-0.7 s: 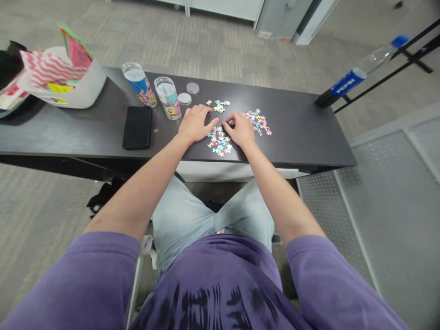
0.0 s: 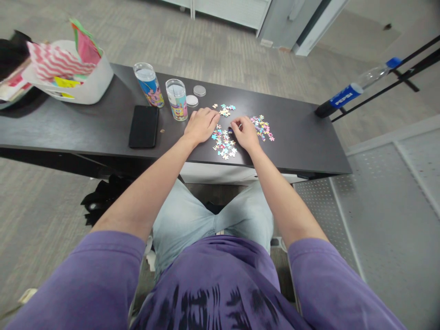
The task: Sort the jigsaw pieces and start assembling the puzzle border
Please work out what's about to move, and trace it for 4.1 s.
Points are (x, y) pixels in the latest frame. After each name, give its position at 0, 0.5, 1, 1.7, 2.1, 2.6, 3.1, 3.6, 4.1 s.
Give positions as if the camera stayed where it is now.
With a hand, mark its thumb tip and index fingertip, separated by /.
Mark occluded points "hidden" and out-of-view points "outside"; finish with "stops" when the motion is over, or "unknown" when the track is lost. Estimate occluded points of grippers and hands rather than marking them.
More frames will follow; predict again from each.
left hand: (218, 116)/(220, 118) (222, 125)/(223, 114) (221, 124)/(219, 116) (205, 115)/(208, 118) (205, 117)/(208, 116) (205, 118)/(209, 116) (205, 118)/(211, 118) (210, 120)/(214, 121) (209, 117)/(214, 119)

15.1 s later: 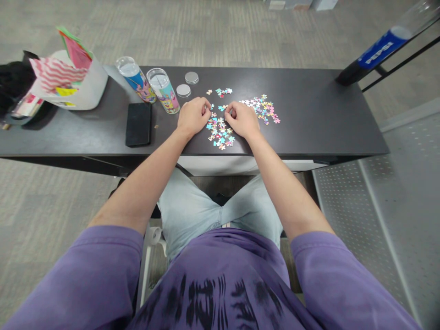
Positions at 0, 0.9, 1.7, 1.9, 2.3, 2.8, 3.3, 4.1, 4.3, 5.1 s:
left hand: (205, 111)/(210, 110) (203, 109)/(209, 105) (203, 108)/(210, 100) (204, 108)/(211, 100) (203, 108)/(210, 99) (205, 113)/(207, 104) (204, 109)/(208, 99) (205, 110)/(209, 101) stops

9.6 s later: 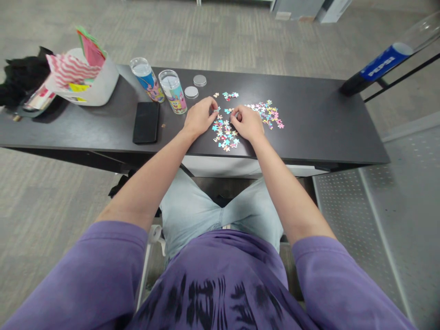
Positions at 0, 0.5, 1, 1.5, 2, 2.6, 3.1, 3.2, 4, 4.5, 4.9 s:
small multicolored jigsaw piece: (215, 112) (220, 113) (224, 116) (236, 103) (245, 116) (249, 115) (252, 114) (250, 114) hidden hidden hidden
left hand: (214, 114)/(216, 109) (218, 116)/(221, 116) (218, 117)/(220, 116) (211, 110)/(215, 105) (213, 112)/(217, 109) (215, 112)/(217, 108) (214, 113)/(216, 109) (214, 113)/(215, 109) (224, 117)/(221, 111) (224, 117)/(221, 113) (221, 119)/(223, 114)
right hand: (234, 118)/(231, 119) (232, 118)/(229, 116) (226, 119)/(225, 120) (236, 100)/(238, 111) (246, 119)/(250, 123) (252, 127)/(253, 119) (248, 129)/(250, 116) (246, 129)/(245, 116) (224, 120)/(223, 117) (228, 116)/(230, 119) (232, 117)/(230, 116)

